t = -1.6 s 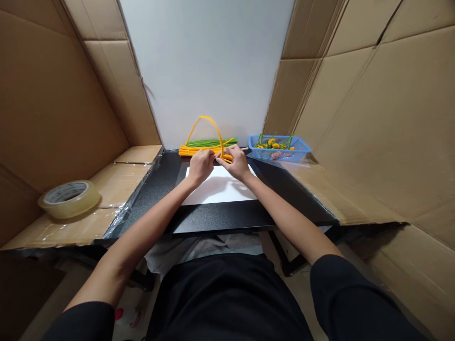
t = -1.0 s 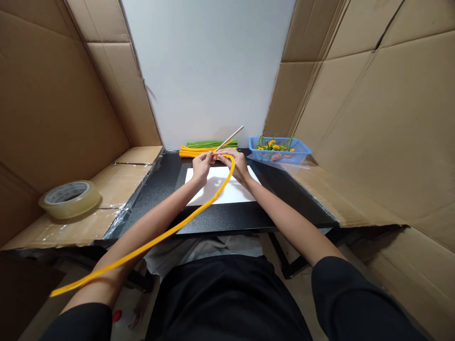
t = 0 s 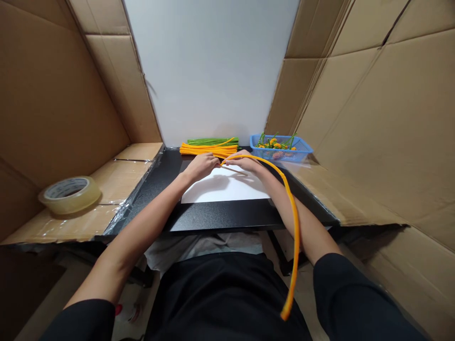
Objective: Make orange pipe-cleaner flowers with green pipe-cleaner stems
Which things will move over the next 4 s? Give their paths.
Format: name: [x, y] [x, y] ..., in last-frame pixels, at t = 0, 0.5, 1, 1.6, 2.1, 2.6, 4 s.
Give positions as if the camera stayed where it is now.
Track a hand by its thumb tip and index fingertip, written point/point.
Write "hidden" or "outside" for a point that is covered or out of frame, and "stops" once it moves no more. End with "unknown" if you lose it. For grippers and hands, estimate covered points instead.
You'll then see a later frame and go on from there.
orange pipe cleaner: [286, 183] [282, 199] [290, 196] [294, 191] [298, 194] [301, 194] [291, 194]
thin wooden stick: [233, 170] [227, 156] [231, 150] [230, 149] [232, 152] stops
left hand: [220, 166]/[220, 168] [212, 158]/[212, 162] [216, 156]/[217, 163] [223, 156]/[220, 164] [220, 157]/[219, 165] [222, 157]/[219, 158] [218, 157]/[217, 162]
right hand: [226, 163]/[227, 165] [220, 158]/[218, 160] [223, 157]/[223, 157] [223, 163]/[222, 158] [224, 161]/[224, 159] [223, 157]/[227, 157] [219, 159]/[221, 159]

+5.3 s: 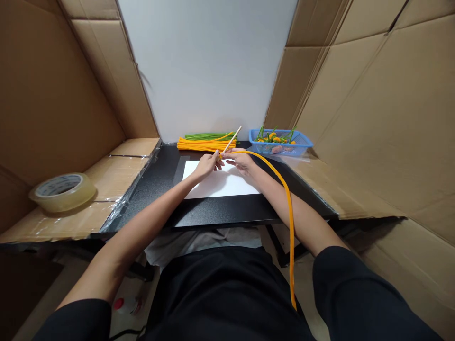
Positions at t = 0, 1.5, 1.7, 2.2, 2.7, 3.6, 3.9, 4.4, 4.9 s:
orange pipe cleaner: [287, 188] [284, 187] [284, 186] [284, 183] [294, 184] stops
left hand: [222, 149]/[221, 165] [216, 151]/[216, 153] [215, 152]/[217, 152] [216, 149]/[217, 150] [217, 151]/[219, 153] [223, 149]/[218, 149] [220, 153]/[217, 156] [218, 150]/[218, 154] [225, 156]/[219, 161]

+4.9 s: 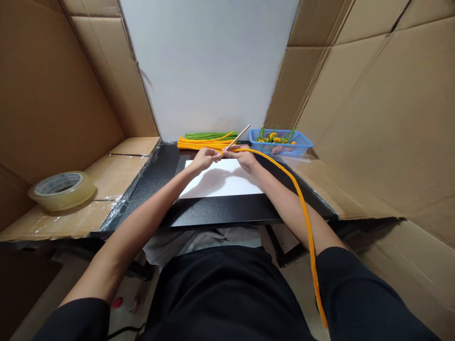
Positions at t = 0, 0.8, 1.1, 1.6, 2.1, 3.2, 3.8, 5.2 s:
orange pipe cleaner: [296, 184] [292, 185] [293, 184] [288, 189] [290, 186] [290, 182] [288, 183] [285, 185]
left hand: [225, 155]/[219, 161] [223, 156]/[224, 156] [227, 149]/[221, 155] [219, 154]/[216, 157] [226, 151]/[222, 159] [221, 154]/[222, 151] [224, 155]/[221, 152] [216, 154]/[216, 157]

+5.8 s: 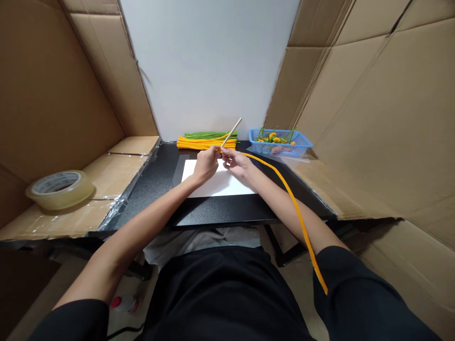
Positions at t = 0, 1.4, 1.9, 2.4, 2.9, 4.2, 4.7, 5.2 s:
orange pipe cleaner: [284, 182] [283, 181] [285, 175] [286, 177] [284, 177] [277, 161] [265, 148] [274, 157]
left hand: [217, 153]/[221, 149] [226, 151]/[221, 154] [223, 146]/[224, 156] [222, 156]/[217, 162] [226, 151]/[223, 163] [224, 154]/[216, 143] [221, 155]/[217, 145] unknown

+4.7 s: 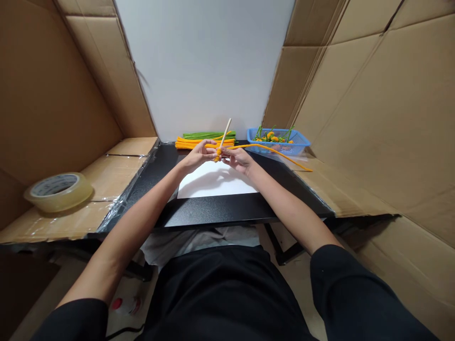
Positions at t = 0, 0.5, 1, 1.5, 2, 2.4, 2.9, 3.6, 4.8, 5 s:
orange pipe cleaner: [263, 147] [273, 156] [262, 149] [265, 149] [264, 150] [260, 147] [261, 150] [255, 147] [264, 154] [262, 155]
right hand: [218, 148]/[220, 150] [218, 148]/[222, 149] [219, 148]/[222, 149] [220, 147]/[223, 147] [221, 147]/[223, 148] [221, 148]/[221, 150] [219, 148]/[221, 148] [222, 147]/[225, 149] [223, 143]/[227, 144] [224, 141]/[227, 145]

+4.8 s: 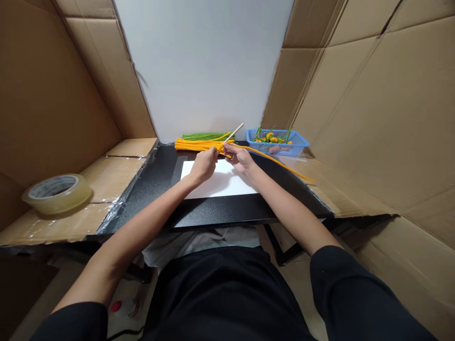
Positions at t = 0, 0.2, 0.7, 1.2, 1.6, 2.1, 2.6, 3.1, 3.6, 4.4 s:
orange pipe cleaner: [263, 154] [261, 156] [264, 152] [263, 156] [254, 151] [261, 156] [268, 155] [261, 152] [260, 148] [252, 150]
thin wooden stick: [230, 137] [229, 136] [226, 138] [220, 138] [223, 137] [222, 143] [223, 140] [222, 138] [226, 141] [225, 141]
left hand: [218, 153]/[218, 159] [224, 151]/[224, 159] [227, 154]/[220, 152] [224, 152]/[217, 155] [225, 153]/[220, 154] [227, 155]/[220, 156] [225, 149]/[220, 155] [223, 145]/[220, 154] [226, 148]/[224, 157] [223, 158]/[221, 159]

